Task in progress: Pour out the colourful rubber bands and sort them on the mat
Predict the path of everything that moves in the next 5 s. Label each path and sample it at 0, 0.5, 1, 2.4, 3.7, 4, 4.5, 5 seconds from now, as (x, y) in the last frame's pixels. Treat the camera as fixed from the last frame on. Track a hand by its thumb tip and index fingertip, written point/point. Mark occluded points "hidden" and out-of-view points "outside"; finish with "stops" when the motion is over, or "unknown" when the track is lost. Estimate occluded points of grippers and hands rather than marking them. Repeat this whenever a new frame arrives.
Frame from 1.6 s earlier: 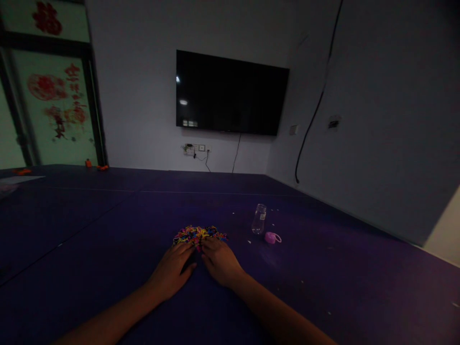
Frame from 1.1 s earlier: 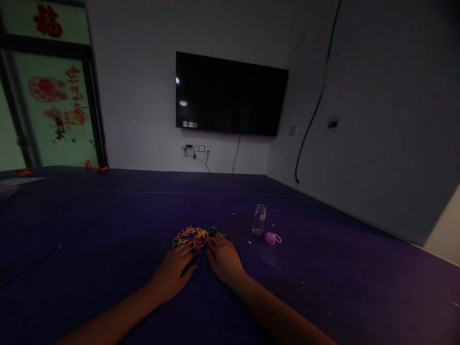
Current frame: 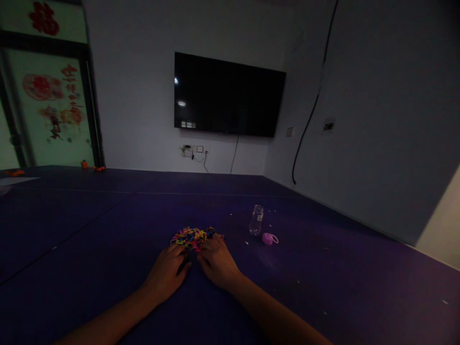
left hand: (189, 263)/(191, 262) (189, 262)/(193, 262) (183, 258)/(192, 259) (189, 266)/(199, 268) (190, 269)/(198, 271) (191, 270)/(198, 272) (184, 272)/(197, 272) (183, 267)/(194, 266)
right hand: (199, 257)/(197, 262) (200, 257)/(196, 258) (210, 242)/(204, 235) (201, 258)/(198, 256) (200, 260)/(194, 255) (200, 260)/(192, 253) (199, 260)/(191, 254) (197, 261)/(193, 263)

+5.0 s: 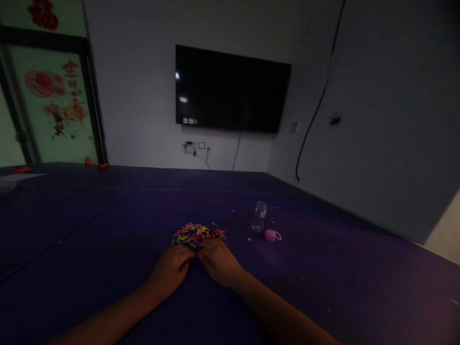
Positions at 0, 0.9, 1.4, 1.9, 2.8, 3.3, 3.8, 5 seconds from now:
small bunch of red rubber bands: hidden hidden hidden (195, 274) (193, 284) stops
left hand: (186, 263)/(197, 262) (185, 251)/(192, 252) (187, 253)/(195, 254) (194, 258)/(195, 259) (199, 256)/(195, 265) (201, 266)/(206, 272) (208, 294)/(204, 298) (189, 256)/(192, 245)
right hand: (200, 257)/(196, 259) (197, 265)/(189, 258) (204, 253)/(198, 249) (201, 267)/(197, 278) (222, 234)/(216, 239) (218, 242)/(216, 248) (210, 248)/(209, 250) (217, 245)/(209, 241)

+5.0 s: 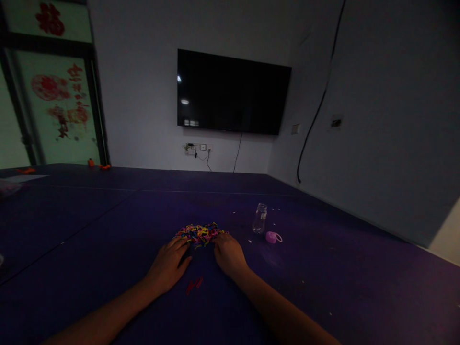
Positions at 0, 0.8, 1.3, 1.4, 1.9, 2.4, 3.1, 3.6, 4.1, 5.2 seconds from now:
left hand: (190, 258)/(193, 246) (189, 256)/(189, 243) (186, 253)/(185, 245) (187, 254)/(188, 244) (191, 257)/(194, 244) (191, 255)/(193, 246) (188, 254)/(191, 239) (186, 251)/(186, 237) (190, 256)/(193, 247) (189, 255)/(200, 246)
right hand: (218, 246)/(210, 243) (217, 242)/(213, 237) (215, 242)/(213, 244) (214, 243)/(211, 244) (210, 249)/(205, 241) (212, 247)/(207, 243) (212, 244)/(207, 234) (211, 246)/(204, 240) (202, 264)/(198, 270) (200, 256)/(191, 250)

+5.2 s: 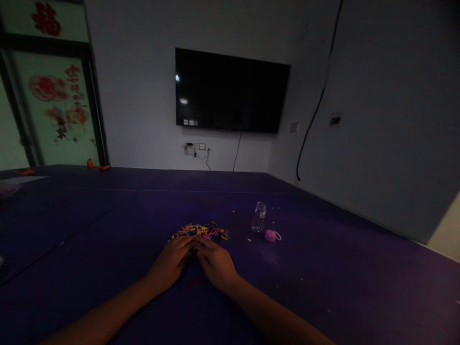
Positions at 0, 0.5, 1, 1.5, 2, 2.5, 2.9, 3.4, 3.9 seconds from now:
left hand: (188, 254)/(199, 245) (189, 255)/(198, 238) (190, 256)/(199, 243) (190, 258)/(199, 243) (189, 256)/(198, 241) (193, 258)/(204, 246) (192, 256)/(204, 246) (193, 257)/(190, 266) (188, 256)/(191, 253)
right hand: (200, 255)/(190, 249) (201, 254)/(192, 241) (201, 255)/(192, 244) (204, 253)/(193, 245) (215, 243)/(208, 237) (202, 253)/(193, 247) (202, 253)/(194, 249) (204, 266)/(202, 272) (207, 256)/(204, 259)

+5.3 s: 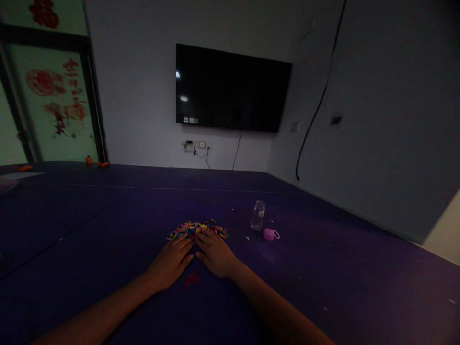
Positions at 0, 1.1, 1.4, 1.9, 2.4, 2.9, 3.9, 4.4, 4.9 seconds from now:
right hand: (196, 255)/(193, 242) (197, 254)/(192, 244) (197, 254)/(192, 249) (199, 251)/(197, 244) (198, 253)/(196, 239) (200, 251)/(196, 239) (204, 246)/(197, 234) (203, 246)/(199, 249) (200, 253)/(194, 248)

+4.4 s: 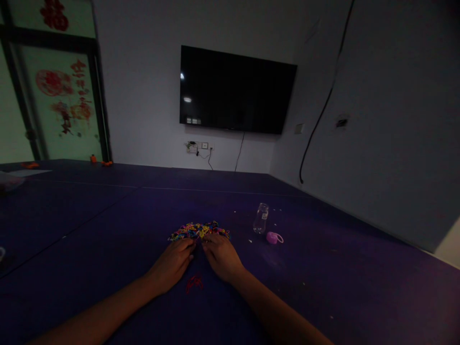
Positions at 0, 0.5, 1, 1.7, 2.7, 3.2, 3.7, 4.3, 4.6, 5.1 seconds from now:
left hand: (190, 257)/(200, 249) (191, 258)/(200, 252) (192, 259)/(198, 256) (191, 258)/(201, 254) (192, 257)/(196, 260) (189, 258)/(196, 257) (195, 266)/(201, 268) (198, 267)/(207, 264) (196, 262)/(205, 258) (196, 257)/(198, 245)
right hand: (205, 248)/(200, 250) (202, 254)/(196, 249) (202, 254)/(196, 247) (201, 256)/(194, 254) (197, 254)/(193, 268) (196, 253)/(194, 264) (207, 247)/(202, 250) (226, 241)/(215, 237) (214, 247)/(203, 244) (214, 246)/(206, 237)

